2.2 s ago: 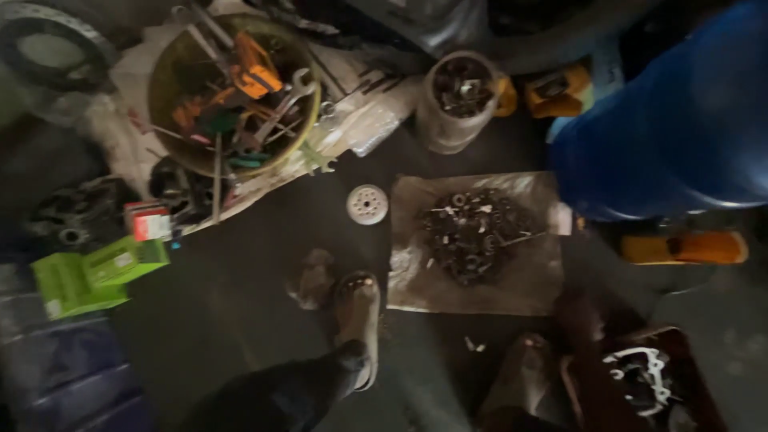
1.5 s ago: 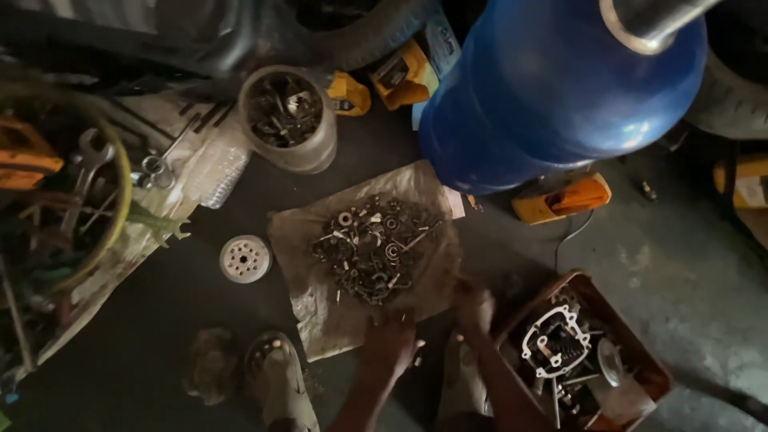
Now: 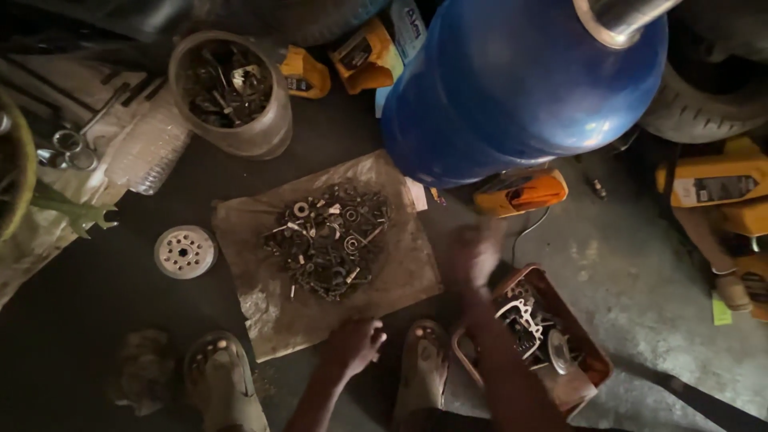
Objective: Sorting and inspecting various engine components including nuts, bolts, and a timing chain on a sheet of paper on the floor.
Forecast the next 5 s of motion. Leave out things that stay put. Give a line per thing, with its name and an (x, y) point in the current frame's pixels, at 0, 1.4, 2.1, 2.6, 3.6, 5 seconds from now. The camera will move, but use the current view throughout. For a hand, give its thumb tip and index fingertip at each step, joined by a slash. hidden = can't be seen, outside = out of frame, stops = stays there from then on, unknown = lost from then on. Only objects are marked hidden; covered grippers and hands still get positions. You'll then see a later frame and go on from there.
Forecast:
cut-open orange plastic oil bottle: (521, 193) outside outside outside (321, 378) (321, 378)
left hand: (385, 334)/(379, 326) (271, 362)/(329, 351) outside/(282, 414) (180, 371)/(226, 360) outside/(196, 408) outside/(367, 411)
right hand: (458, 225)/(476, 207) outside outside outside (385, 262)/(369, 243) (392, 399)/(392, 321)

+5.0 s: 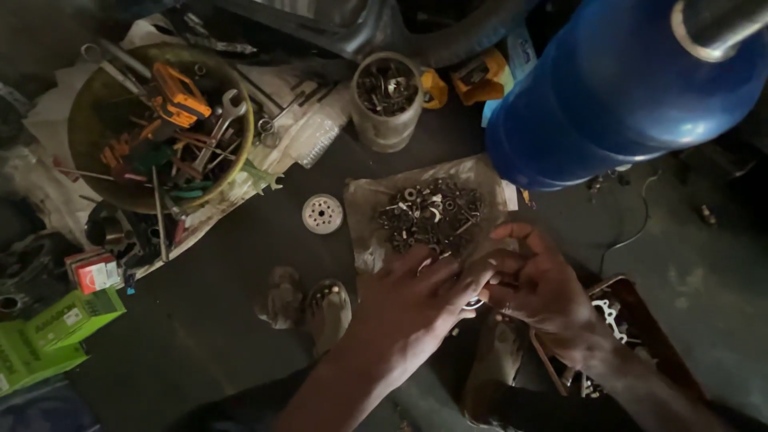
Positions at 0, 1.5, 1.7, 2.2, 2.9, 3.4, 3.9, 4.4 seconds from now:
silver bearing ring: (473, 299) (489, 283) (486, 282) (541, 206) (480, 278) hidden hidden hidden
left hand: (468, 305)/(484, 261) (490, 305)/(489, 250) (483, 302)/(488, 248) (408, 257)/(387, 193) (383, 240)/(357, 201) (370, 274)/(352, 226) (371, 324)/(365, 260) (371, 309)/(364, 261)
right hand: (485, 291)/(489, 240) (492, 281)/(502, 236) (493, 281)/(501, 235) (541, 207)/(543, 179) (481, 290)/(476, 266) (455, 295)/(450, 284) (452, 209)/(449, 192) (460, 215)/(461, 194)

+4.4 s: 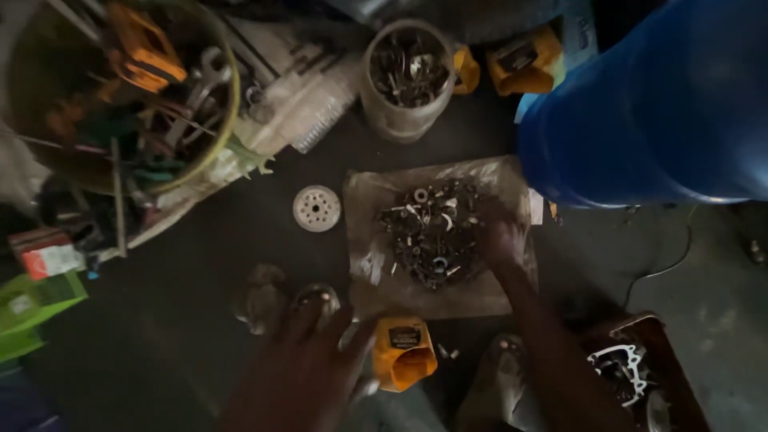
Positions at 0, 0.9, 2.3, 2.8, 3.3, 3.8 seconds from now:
cut-open orange plastic oil bottle: (403, 353) (413, 384) (401, 381) stops
dark timing chain: hidden hidden (448, 271) (451, 252) (471, 250) (470, 256)
left hand: (374, 376)/(370, 313) (407, 339)/(399, 327) (449, 290)/(444, 261) (407, 252)/(405, 240) (375, 253)/(384, 231) (389, 273)/(390, 259)
right hand: (479, 229)/(484, 206) (455, 353)/(454, 339) (472, 257)/(473, 246) (497, 261)/(497, 244) (583, 238)/(582, 225) (572, 238)/(572, 229)

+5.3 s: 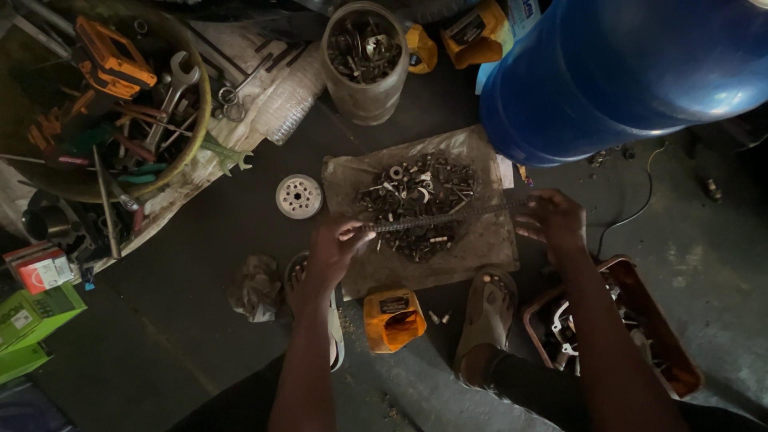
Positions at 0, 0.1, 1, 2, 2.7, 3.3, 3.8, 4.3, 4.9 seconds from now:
dark timing chain: (442, 218) (442, 217) (425, 257) hidden hidden hidden hidden hidden hidden
left hand: (371, 233)/(367, 223) (367, 230)/(367, 221) (348, 264)/(355, 259) (395, 246)/(389, 233) (412, 267)/(405, 239) (412, 269)/(406, 241) (410, 272)/(404, 245) (411, 274)/(404, 246) (403, 229)/(401, 203)
right hand: (530, 205)/(528, 196) (530, 209)/(526, 202) (505, 262)/(500, 251) (451, 247)/(439, 227) (442, 228)/(431, 206) (415, 247)/(400, 216) (446, 227)/(448, 202) (423, 229)/(396, 205) (448, 229)/(431, 215)

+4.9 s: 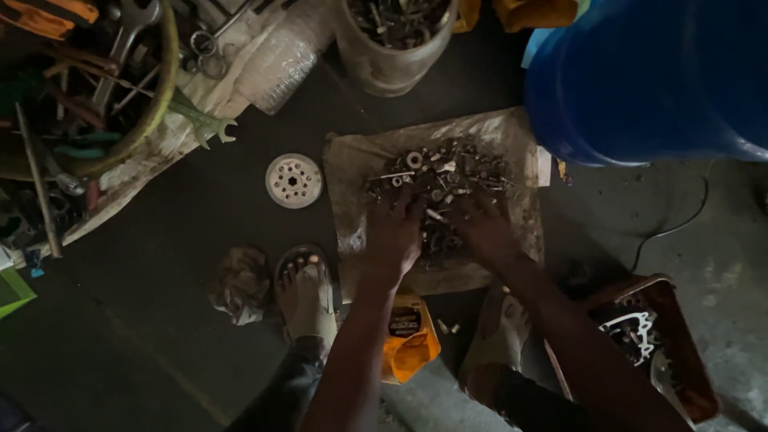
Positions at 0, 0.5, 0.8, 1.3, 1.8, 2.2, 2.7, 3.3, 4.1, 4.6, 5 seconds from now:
small dark gear: hidden hidden hidden (458, 203) (447, 206) (429, 213) (425, 217) (423, 175) stops
left hand: (417, 229)/(418, 199) (436, 258)/(428, 227) (429, 254)/(423, 229) (425, 252)/(421, 228) (427, 244)/(422, 221) (422, 209)/(423, 195) (420, 218)/(422, 214) (411, 241)/(410, 220) (400, 262)/(403, 234) (408, 259)/(408, 241) (410, 259)/(409, 241)
right hand: (468, 233)/(450, 215) (408, 186)/(398, 159) (443, 202)/(428, 180) (463, 208)/(469, 188) (458, 211)/(459, 195) (446, 215)/(443, 209) (437, 219)/(436, 211) (467, 203)/(464, 199) (435, 273)/(418, 236) (449, 257)/(444, 225) (448, 206)/(437, 195)

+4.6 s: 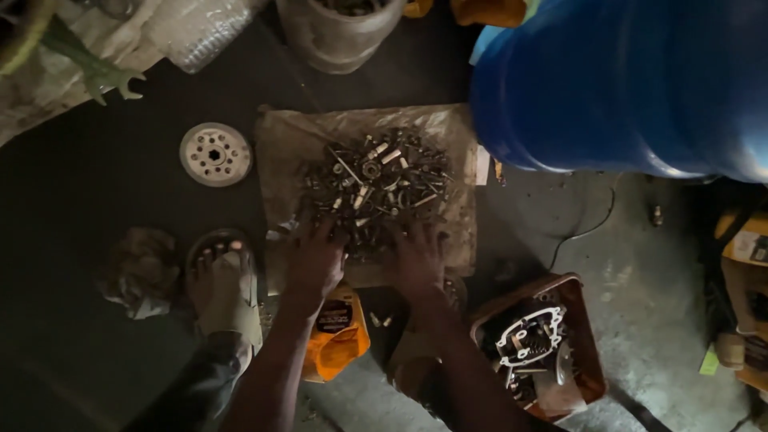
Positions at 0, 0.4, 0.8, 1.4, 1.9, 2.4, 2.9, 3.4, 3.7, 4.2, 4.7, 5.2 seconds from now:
dark timing chain: (430, 243) (430, 243) (430, 243) (430, 243) (430, 243) (430, 243) (430, 243) (430, 243) (430, 243) (383, 252) (388, 243) (384, 248)
small silver metal sleeve: hidden hidden hidden hidden (415, 213) (416, 204) (413, 210) (389, 212) hidden hidden hidden hidden
left hand: (342, 255)/(345, 235) (345, 255)/(346, 235) (345, 252)/(345, 232) (344, 237)/(343, 214) (355, 223)/(359, 204) (355, 214)/(353, 196) (371, 205)/(371, 191) (372, 213)/(379, 200) (386, 233)/(395, 220) (327, 230)/(325, 217) (331, 201)/(329, 181) (337, 200)/(328, 192)
right hand: (386, 257)/(385, 224) (392, 204)/(382, 190) (407, 198)/(405, 173) (394, 192)/(390, 172) (430, 208)/(425, 197) (430, 203)/(424, 193) (418, 210)/(416, 196) (401, 216)/(401, 202) (399, 225)/(387, 215) (448, 223)/(445, 217) (446, 219)/(446, 211) (387, 253)/(382, 248)

